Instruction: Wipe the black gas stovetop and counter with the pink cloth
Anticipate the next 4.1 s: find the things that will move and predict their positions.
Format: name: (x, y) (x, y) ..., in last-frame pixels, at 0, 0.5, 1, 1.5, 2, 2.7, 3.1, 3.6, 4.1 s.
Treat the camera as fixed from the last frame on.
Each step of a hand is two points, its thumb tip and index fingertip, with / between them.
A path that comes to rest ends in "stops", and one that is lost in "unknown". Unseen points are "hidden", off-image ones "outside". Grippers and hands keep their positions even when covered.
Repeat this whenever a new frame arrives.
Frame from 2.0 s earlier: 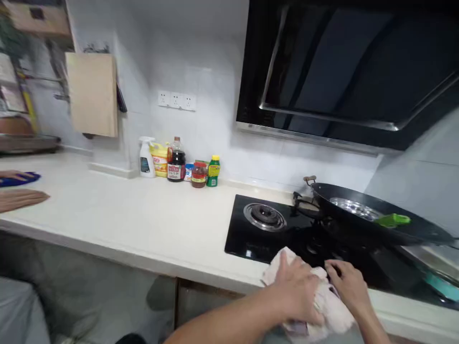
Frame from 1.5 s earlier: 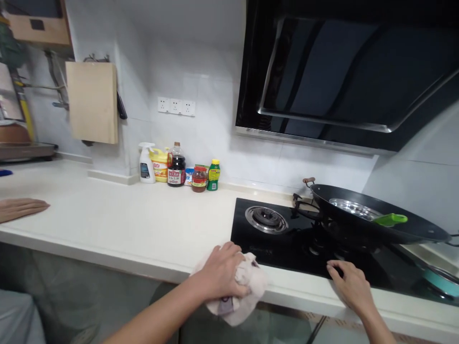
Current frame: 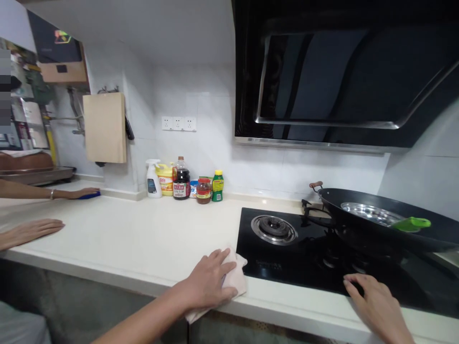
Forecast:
pink cloth: (224, 281) (217, 249) (114, 260) (138, 273) (140, 272) (236, 291) (315, 305) (369, 328) outside
left hand: (234, 294)/(237, 265) (227, 251)/(223, 234) (128, 249)/(120, 243) (138, 289)/(140, 258) (128, 294)/(146, 257) (235, 309)/(241, 285) (318, 315)/(323, 302) outside/(372, 321) outside/(343, 338)
right hand: (347, 281)/(345, 281) (349, 284)/(348, 282) (349, 285)/(348, 283) (349, 288)/(349, 285) (348, 287)/(347, 283) (369, 287)/(363, 284) outside outside/(351, 335) outside/(334, 322)

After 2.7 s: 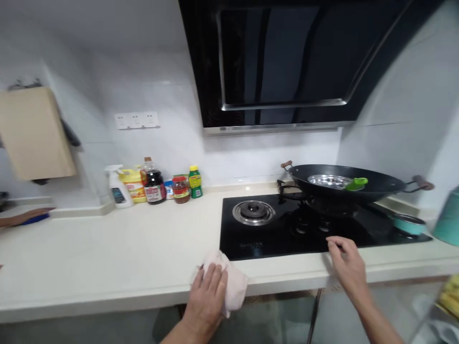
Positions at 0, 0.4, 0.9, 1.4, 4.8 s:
pink cloth: (224, 280) (293, 271) (332, 276) (320, 297) (366, 239)
left hand: (225, 296)/(227, 273) (296, 278)/(298, 266) (320, 297)/(334, 270) (310, 330)/(314, 290) (201, 259)/(201, 256)
right hand: (331, 244)/(327, 242) (331, 307)/(327, 300) (354, 300)/(322, 285) (315, 296)/(307, 279) (363, 231)/(366, 231)

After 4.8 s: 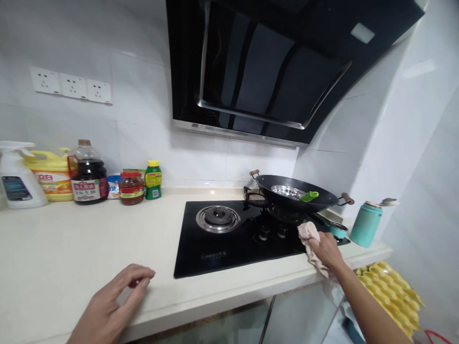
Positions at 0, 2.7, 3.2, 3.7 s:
pink cloth: (313, 246) (158, 215) (136, 249) (170, 215)
right hand: (311, 238)/(313, 238) (142, 218)/(139, 211) (142, 246)/(123, 242) (167, 219)/(164, 213)

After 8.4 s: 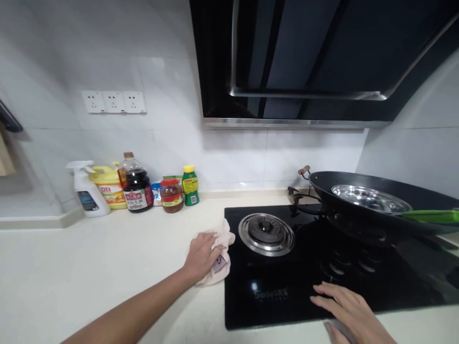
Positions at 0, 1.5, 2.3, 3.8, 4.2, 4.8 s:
pink cloth: (217, 254) outside outside outside outside outside
left hand: (221, 249)/(223, 241) outside outside outside/(339, 340) outside outside/(315, 333)
right hand: (329, 322)/(311, 301) (342, 323)/(322, 302) (346, 311)/(319, 300) outside unknown

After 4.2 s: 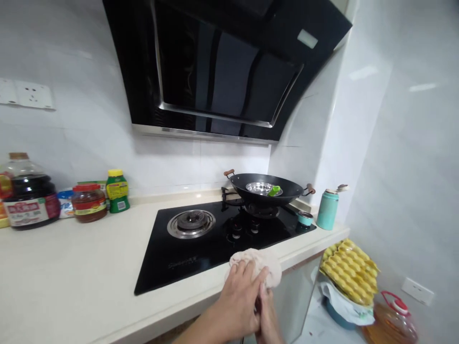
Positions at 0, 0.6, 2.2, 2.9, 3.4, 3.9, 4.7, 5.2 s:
pink cloth: (257, 267) (262, 270) (230, 263) (231, 223) (193, 211) (157, 227) (215, 230) (212, 214)
left hand: (254, 309)/(265, 267) (182, 297)/(200, 274) (152, 306)/(164, 286) (159, 274)/(171, 271) (178, 277)/(173, 279) (144, 252)/(157, 247) (148, 252)/(156, 251) (157, 258)/(164, 259)

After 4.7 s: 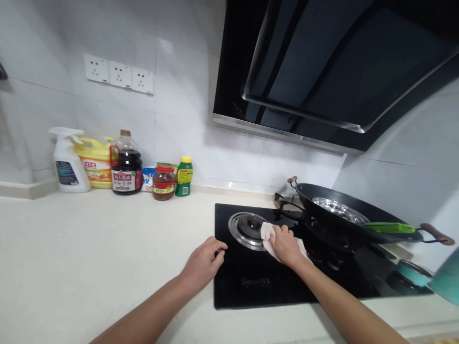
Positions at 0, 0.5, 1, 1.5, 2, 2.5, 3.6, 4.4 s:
pink cloth: (278, 242) (269, 219) (239, 211) (221, 224) (253, 271) (268, 266) (348, 312) (386, 327)
left hand: (222, 251)/(227, 251) (231, 262)/(236, 264) (228, 263)/(233, 265) (218, 250)/(223, 251) (214, 240)/(217, 243) (220, 249)/(221, 251) (174, 305)/(170, 290) (170, 301)/(168, 290)
right hand: (272, 236)/(272, 229) (260, 215)/(262, 211) (236, 210)/(238, 207) (214, 212)/(221, 223) (248, 251)/(258, 268) (257, 277)/(259, 253) (351, 313)/(346, 291) outside/(392, 331)

